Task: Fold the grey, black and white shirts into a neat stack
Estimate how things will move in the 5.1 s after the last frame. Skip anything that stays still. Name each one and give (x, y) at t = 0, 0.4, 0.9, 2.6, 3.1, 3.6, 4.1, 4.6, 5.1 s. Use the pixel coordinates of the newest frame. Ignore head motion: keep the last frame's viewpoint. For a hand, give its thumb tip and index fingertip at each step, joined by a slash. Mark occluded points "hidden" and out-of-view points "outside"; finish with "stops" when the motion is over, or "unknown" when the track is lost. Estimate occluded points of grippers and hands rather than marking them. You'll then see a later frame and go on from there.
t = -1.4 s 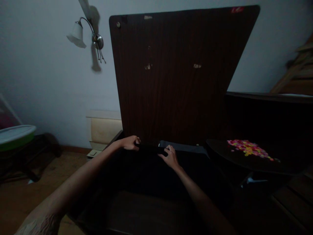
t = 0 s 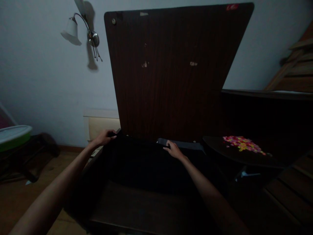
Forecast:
black shirt: (153, 167) (152, 167) (153, 167) (158, 164) (153, 153) (159, 159) (155, 153) (163, 160) (171, 163)
left hand: (118, 137)/(115, 137) (115, 142)/(109, 143) (116, 134)/(114, 131) (119, 138)/(118, 142) (109, 119)/(113, 121) (115, 137)/(113, 129) (104, 125)/(107, 119) (133, 138)/(134, 125) (166, 145)/(164, 135)
right hand: (164, 147)/(166, 147) (166, 150)/(168, 148) (164, 147)/(167, 147) (201, 152)/(201, 148) (195, 140)/(194, 138) (195, 158)/(192, 150) (198, 152)/(196, 143) (189, 155)/(190, 143) (170, 148)/(168, 146)

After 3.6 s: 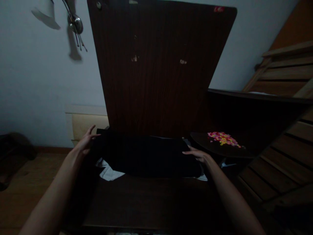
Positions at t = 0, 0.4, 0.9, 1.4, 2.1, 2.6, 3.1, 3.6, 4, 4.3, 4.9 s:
black shirt: (149, 156) (145, 150) (153, 157) (161, 160) (161, 156) (161, 157) (161, 157) (160, 157) (160, 157) (165, 155) (168, 158)
left hand: (102, 135)/(100, 126) (89, 122)/(93, 115) (122, 136)/(124, 122) (156, 142)/(154, 132) (143, 172)/(150, 158) (137, 173)/(143, 157) (132, 175)/(144, 157) (130, 174)/(138, 156) (129, 175)/(137, 156) (132, 174)/(141, 156) (137, 178)/(150, 163)
right hand: (183, 153)/(181, 146) (186, 148)/(185, 139) (178, 151)/(179, 139) (160, 145)/(159, 143) (161, 162)/(166, 158) (161, 161)/(164, 162) (171, 164)/(175, 166) (165, 150)/(168, 147) (162, 152)/(161, 140) (174, 145)/(172, 132) (178, 146)/(176, 142)

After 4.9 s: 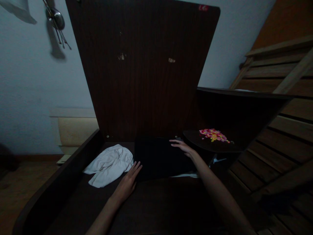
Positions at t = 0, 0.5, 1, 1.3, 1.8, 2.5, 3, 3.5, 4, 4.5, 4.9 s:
left hand: (130, 182)/(143, 165) (131, 180)/(143, 165) (132, 181)/(146, 168) (140, 157)/(143, 149) (148, 141)/(147, 139) (150, 140)/(148, 139) (151, 138)/(147, 137) (151, 142)/(154, 139) (160, 150)/(157, 142) (166, 155)/(166, 147) (176, 178)/(178, 165)
right hand: (171, 145)/(169, 141) (175, 145)/(174, 134) (177, 146)/(175, 135) (175, 147)/(175, 135) (176, 145)/(178, 132) (178, 143)/(180, 129) (178, 149)/(174, 137) (177, 149)/(174, 136) (176, 149)/(181, 137) (183, 157)/(180, 143) (179, 150)/(181, 144)

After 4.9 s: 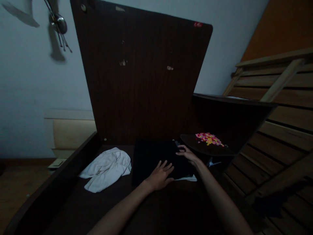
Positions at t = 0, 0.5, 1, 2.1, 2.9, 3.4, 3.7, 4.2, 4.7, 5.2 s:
black shirt: (158, 161) (158, 161) (158, 161) (162, 160) (162, 160) (162, 158) (164, 152) (163, 157) (163, 154) (162, 157)
left hand: (174, 181)/(176, 169) (177, 174)/(181, 163) (175, 160)/(176, 153) (147, 159)/(147, 153) (145, 158)/(142, 152) (145, 160)/(142, 147) (146, 152)/(142, 141) (146, 156)/(145, 150) unknown
right hand: (176, 154)/(178, 148) (176, 150)/(179, 146) (178, 148)/(176, 138) (176, 152)/(178, 146) (175, 152)/(178, 150) (177, 151)/(176, 148) (179, 144)/(178, 141) (178, 154)/(180, 149) (170, 172)/(163, 154) (188, 160)/(192, 163)

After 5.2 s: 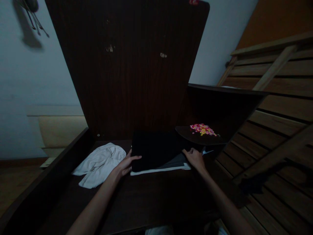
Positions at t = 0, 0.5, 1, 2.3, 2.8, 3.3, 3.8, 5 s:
black shirt: (157, 149) (159, 151) (157, 151) (157, 149) (157, 149) (157, 149) (156, 148) (159, 131)
left hand: (142, 157)/(139, 148) (140, 152)/(138, 147) (140, 146)/(141, 136) (140, 144)/(138, 134) (141, 144)/(138, 135) (139, 140)/(129, 135) (139, 139)/(136, 138) (134, 133)/(136, 131)
right hand: (182, 150)/(187, 154) (184, 141)/(181, 145) (177, 143)/(172, 131) (171, 135)/(174, 122) (171, 139)/(169, 130) (169, 134)/(169, 134) unknown

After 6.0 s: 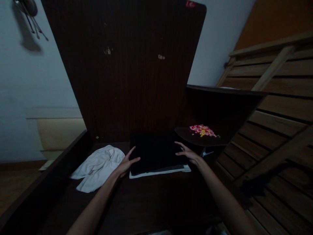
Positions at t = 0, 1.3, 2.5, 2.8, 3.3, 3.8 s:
left hand: (140, 158)/(136, 146) (139, 161)/(142, 158) (140, 167)/(147, 161) (140, 170)/(148, 165) (147, 160)/(148, 159) (150, 149)/(144, 140)
right hand: (176, 154)/(173, 142) (160, 163)/(157, 155) (167, 163)/(159, 158) (173, 165)/(162, 161) (165, 149)/(162, 149) (163, 141)/(167, 138)

